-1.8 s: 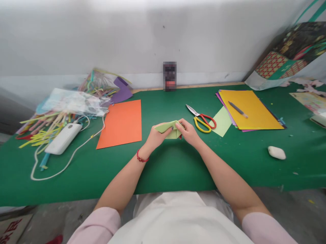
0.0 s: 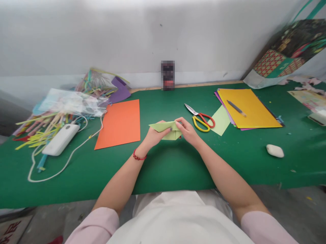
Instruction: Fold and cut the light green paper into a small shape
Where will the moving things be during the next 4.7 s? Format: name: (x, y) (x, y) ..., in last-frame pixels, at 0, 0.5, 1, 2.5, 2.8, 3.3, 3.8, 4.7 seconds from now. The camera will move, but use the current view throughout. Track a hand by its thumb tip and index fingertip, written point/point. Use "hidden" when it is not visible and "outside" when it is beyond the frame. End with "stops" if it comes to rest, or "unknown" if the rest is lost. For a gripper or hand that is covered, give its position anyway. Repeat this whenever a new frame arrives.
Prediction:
folded light green paper: (169, 130) (169, 130) (169, 130) (177, 143) (175, 143) (175, 143) (176, 126) (174, 124)
left hand: (173, 129)/(169, 128) (172, 129)/(169, 128) (172, 129)/(169, 127) (180, 130)/(173, 133) (180, 132)/(169, 136) (175, 129)/(171, 138) (170, 121)/(170, 128) (170, 122)/(172, 127)
right hand: (174, 122)/(174, 125) (174, 123)/(174, 125) (174, 122)/(176, 127) (173, 130)/(177, 136) (173, 131)/(177, 136) (174, 126)/(173, 129) (176, 120)/(174, 123) (174, 126)/(173, 125)

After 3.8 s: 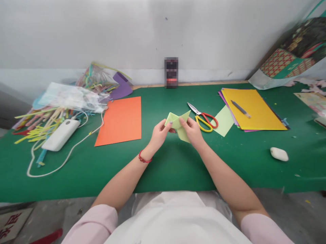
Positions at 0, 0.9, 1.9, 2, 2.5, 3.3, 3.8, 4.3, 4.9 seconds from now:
left hand: (173, 120)/(172, 127) (173, 121)/(175, 126) (169, 119)/(168, 128) (169, 119)/(167, 128) (167, 118)/(166, 126) (162, 115)/(163, 123) (167, 116)/(165, 125) (171, 119)/(168, 128) (172, 120)/(170, 129)
right hand: (179, 118)/(176, 122) (177, 125)/(175, 124) (175, 133)/(176, 132) (175, 135)/(176, 132) (178, 130)/(173, 130) (175, 131)/(172, 123) (178, 127)/(176, 124) (174, 140)/(174, 133) (172, 132)/(171, 127)

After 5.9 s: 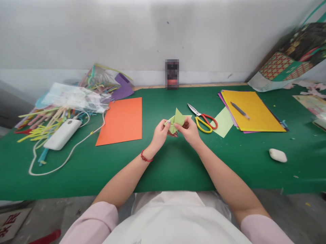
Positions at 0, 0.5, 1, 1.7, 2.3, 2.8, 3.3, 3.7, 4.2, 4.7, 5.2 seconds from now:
folded light green paper: (176, 121) (177, 122) (177, 120) (178, 119) (175, 123) (169, 119) (170, 122) (171, 122) (175, 127) (175, 129) (175, 131)
left hand: (172, 119)/(172, 126) (176, 125)/(173, 131) (178, 126)/(175, 130) (178, 126)/(176, 130) (173, 123)/(171, 130) (165, 117)/(163, 128) (168, 119)/(165, 129) (168, 119)/(165, 129) (171, 124)/(169, 130) (170, 126)/(170, 126) (170, 129)/(170, 130)
right hand: (174, 124)/(181, 125) (174, 125)/(182, 125) (174, 124)/(182, 125) (175, 123)/(182, 124) (172, 126)/(181, 125) (175, 122)/(173, 122) (170, 131)/(170, 134) (175, 124)/(175, 131) (202, 125)/(204, 118) (200, 126)/(204, 120) (192, 112)/(195, 117)

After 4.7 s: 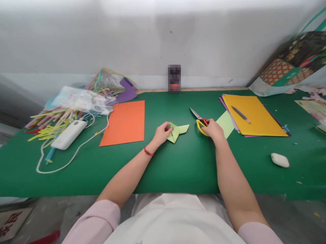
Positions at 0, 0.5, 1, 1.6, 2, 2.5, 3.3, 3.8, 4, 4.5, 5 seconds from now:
scissors with red and yellow handles: (200, 121) (205, 117) (183, 124) (180, 125) (185, 124) (182, 125) (186, 122) (191, 118) (181, 123) (181, 123) (181, 120)
left hand: (172, 128)/(172, 129) (172, 131)/(171, 132) (172, 131)/(172, 133) (172, 131)/(173, 132) (172, 131)/(173, 132) (172, 131)/(174, 132) (173, 131)/(173, 132) (172, 131)/(173, 132) (172, 131)/(172, 132) (174, 140)/(175, 128) unknown
right hand: (202, 129)/(205, 123) (194, 115)/(196, 120) (177, 127)/(178, 132) (175, 129)/(177, 136) (177, 129)/(178, 140) (178, 128)/(179, 137) (182, 124)/(182, 130) (182, 124)/(183, 132) (175, 129)/(177, 130) (174, 127)/(176, 128) (176, 124)/(176, 127)

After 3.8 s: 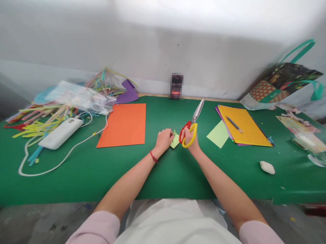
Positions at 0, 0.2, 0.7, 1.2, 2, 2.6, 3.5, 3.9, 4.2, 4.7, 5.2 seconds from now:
scissors with red and yellow handles: (193, 125) (182, 129) (182, 128) (183, 125) (182, 126) (184, 128) (185, 129) (185, 130) (187, 131) (185, 131) (184, 130)
left hand: (172, 136)/(172, 137) (172, 135)/(172, 137) (173, 144)/(174, 133) unknown
right hand: (183, 129)/(184, 137) (176, 134)/(177, 135) (175, 132)/(176, 133) (176, 129)/(177, 132) (175, 129)/(176, 131) (178, 132)/(178, 135) unknown

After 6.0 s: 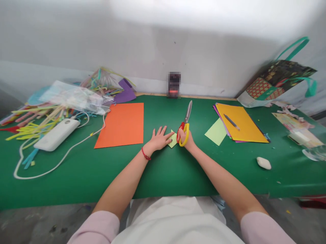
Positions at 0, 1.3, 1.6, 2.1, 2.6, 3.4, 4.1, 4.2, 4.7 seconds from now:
right hand: (180, 128)/(181, 134) (178, 131)/(179, 133) (179, 132)/(180, 136) (178, 133)/(179, 136) (175, 132)/(176, 134) (178, 130)/(178, 134) (180, 128)/(179, 132) unknown

